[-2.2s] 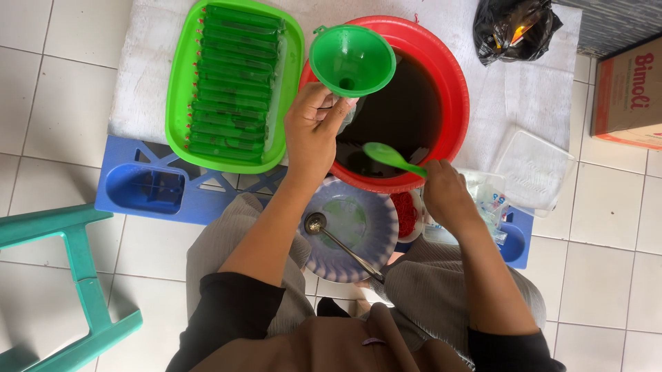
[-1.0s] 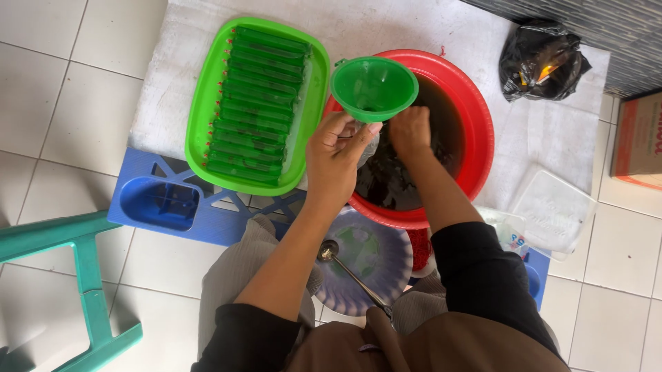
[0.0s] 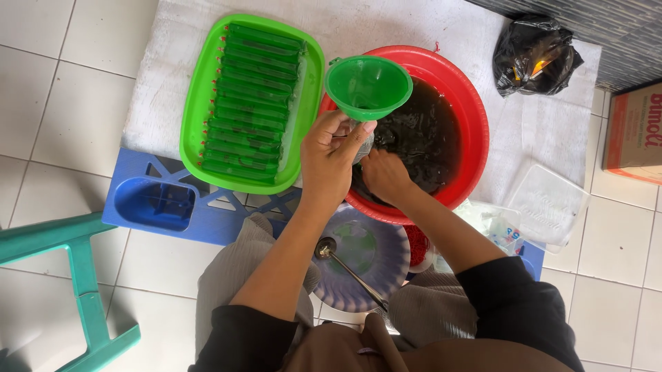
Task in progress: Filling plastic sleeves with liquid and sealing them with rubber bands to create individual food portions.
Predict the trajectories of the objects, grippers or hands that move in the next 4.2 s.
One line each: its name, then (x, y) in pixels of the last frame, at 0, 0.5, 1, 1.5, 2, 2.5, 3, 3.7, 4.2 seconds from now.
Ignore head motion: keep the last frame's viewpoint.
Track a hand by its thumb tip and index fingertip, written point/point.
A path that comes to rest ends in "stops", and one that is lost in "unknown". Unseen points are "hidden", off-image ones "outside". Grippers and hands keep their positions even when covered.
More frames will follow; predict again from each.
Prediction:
green plastic ladle: (429, 152) (431, 154) (434, 157) (358, 167) (390, 155) (418, 144) (366, 170) (387, 166) (401, 163)
right hand: (369, 168)/(370, 167) (410, 108)/(411, 107) (443, 168)/(443, 164) (369, 178)/(371, 177) (411, 116)/(409, 118) (432, 158)/(428, 156) (372, 175)/(376, 181) (427, 118)/(429, 124) (411, 176)/(418, 174)

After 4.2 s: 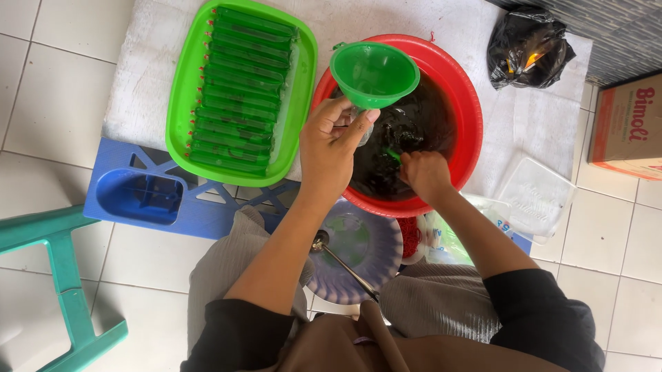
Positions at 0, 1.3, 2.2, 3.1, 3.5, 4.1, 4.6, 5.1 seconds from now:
green plastic funnel: (374, 74) (387, 84) (436, 118) (422, 115) (413, 102) (404, 95) (394, 89) (422, 115)
green plastic ladle: (394, 155) (431, 127) (484, 112) (480, 129) (438, 134) (376, 171) (413, 132) (498, 101)
left hand: (375, 111)/(364, 97) (384, 122)/(374, 108) (423, 148)/(422, 135) (411, 142)/(407, 129) (405, 132)/(400, 119) (395, 127)/(390, 114) (388, 120)/(383, 108) (410, 144)/(404, 139)
right hand: (404, 168)/(411, 166) (460, 151)/(466, 166) (531, 145)/(538, 163) (511, 167)/(525, 177) (450, 150)/(462, 151) (398, 178)/(402, 182) (442, 148)/(448, 157) (541, 136)/(549, 156)

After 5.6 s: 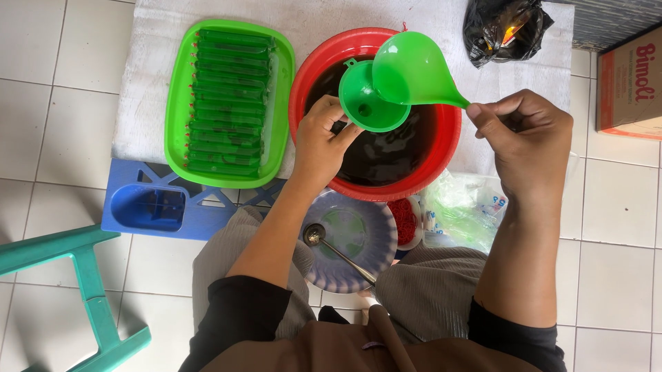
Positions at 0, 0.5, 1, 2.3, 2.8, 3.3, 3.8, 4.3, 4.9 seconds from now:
green plastic funnel: (373, 96) (373, 95) (372, 93) (353, 79) (373, 95) (377, 100) (374, 96) (373, 95) (370, 88)
green plastic ladle: (425, 79) (426, 77) (427, 82) (373, 137) (434, 72) (428, 80) (420, 80) (425, 80) (448, 54)
left hand: (364, 123)/(365, 115) (363, 124)/(364, 113) (363, 122)/(363, 112) (348, 106)/(346, 100) (365, 121)/(360, 118) (366, 124)/(365, 121) (364, 121)/(365, 114) (364, 121)/(364, 113) (362, 115)/(361, 108)
right hand: (471, 106)/(484, 117) (469, 109)/(483, 115) (455, 118)/(474, 119) (399, 145)/(400, 148) (473, 95)/(479, 106) (475, 100)/(481, 112) (463, 105)/(474, 109) (453, 111)/(472, 112) (463, 95)/(478, 97)

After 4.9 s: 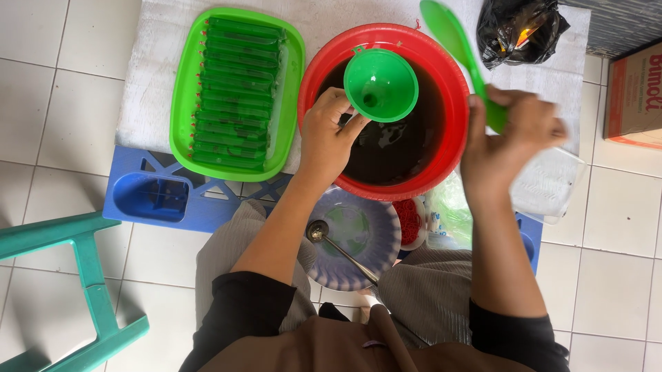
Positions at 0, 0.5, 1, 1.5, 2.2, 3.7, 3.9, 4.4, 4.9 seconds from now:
green plastic funnel: (381, 85) (377, 82) (376, 82) (389, 100) (385, 99) (381, 88) (378, 87) (378, 88) (388, 104)
green plastic ladle: (462, 54) (373, 149) (392, 124) (449, 67) (432, 80) (397, 134) (375, 144) (406, 123) (442, 65)
left hand: (371, 113)/(370, 106) (368, 105)/(368, 105) (367, 106)/(365, 105) (374, 125)/(372, 117) (374, 122)/(375, 114) (372, 109)/(371, 111) (368, 107)/(366, 111) (369, 110)/(366, 113) (375, 127)/(373, 124)
right hand: (475, 96)/(491, 98) (396, 158)/(400, 159) (409, 131)/(410, 134) (488, 95)/(489, 105) (475, 108)/(483, 113) (416, 146)/(421, 144) (399, 154)/(402, 157) (413, 126)/(413, 129) (485, 94)/(484, 100)

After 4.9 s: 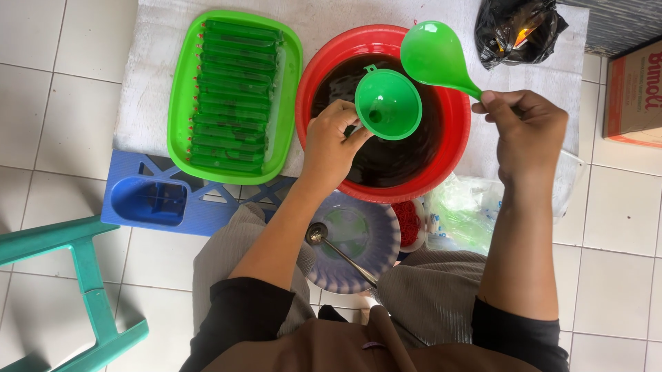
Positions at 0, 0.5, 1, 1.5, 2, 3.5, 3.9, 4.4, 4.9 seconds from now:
green plastic funnel: (388, 104) (386, 104) (383, 101) (380, 96) (376, 89) (382, 98) (382, 97) (380, 94) (379, 90)
green plastic ladle: (443, 64) (429, 79) (433, 82) (438, 74) (406, 135) (436, 79) (433, 79) (437, 74) (397, 141)
left hand: (375, 128)/(373, 124) (373, 127)/(374, 116) (371, 124)/(372, 117) (371, 120)/(371, 111) (370, 112)/(369, 112) (371, 121)/(371, 115) (373, 121)/(371, 114) (372, 120)/(370, 114) (370, 112)/(371, 113)
right hand: (486, 93)/(486, 100) (476, 107)/(483, 110) (469, 113)/(485, 108) (475, 105)/(488, 119) (422, 146)/(428, 144) (485, 108)/(488, 112) (477, 113)/(489, 110) (468, 113)/(485, 117) (417, 151)/(422, 150)

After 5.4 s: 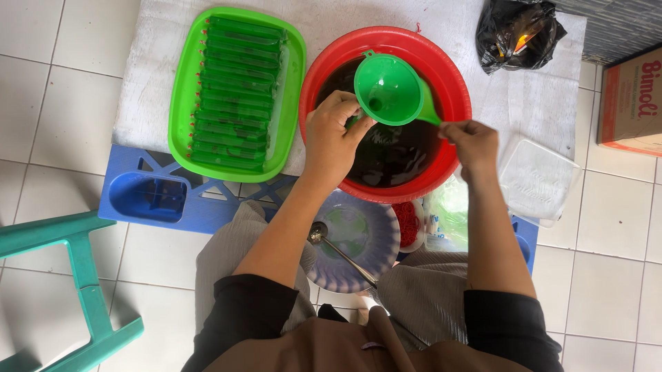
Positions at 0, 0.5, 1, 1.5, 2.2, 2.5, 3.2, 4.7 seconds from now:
green plastic funnel: (389, 90) (394, 96) (391, 94) (381, 92) (397, 110) (440, 132) (327, 244) (327, 244)
green plastic ladle: (427, 110) (467, 68) (454, 88) (401, 226) (353, 243) stops
clear plastic sleeve: (353, 122) (359, 125) (356, 122) (349, 122) (364, 131) (375, 152) (384, 148) (370, 173)
left hand: (377, 111)/(376, 112) (379, 123)/(377, 115) (379, 121)/(376, 116) (372, 118)/(370, 114) (386, 134)/(382, 127) (387, 135)/(396, 132) (387, 139)/(396, 137) (397, 132)/(399, 138)
right hand: (441, 125)/(443, 126) (504, 112)/(506, 111) (474, 126)/(491, 124) (436, 231)/(426, 227) (419, 139)/(428, 120) (461, 152)/(469, 153) (398, 166)/(407, 145) (367, 175)/(368, 165)

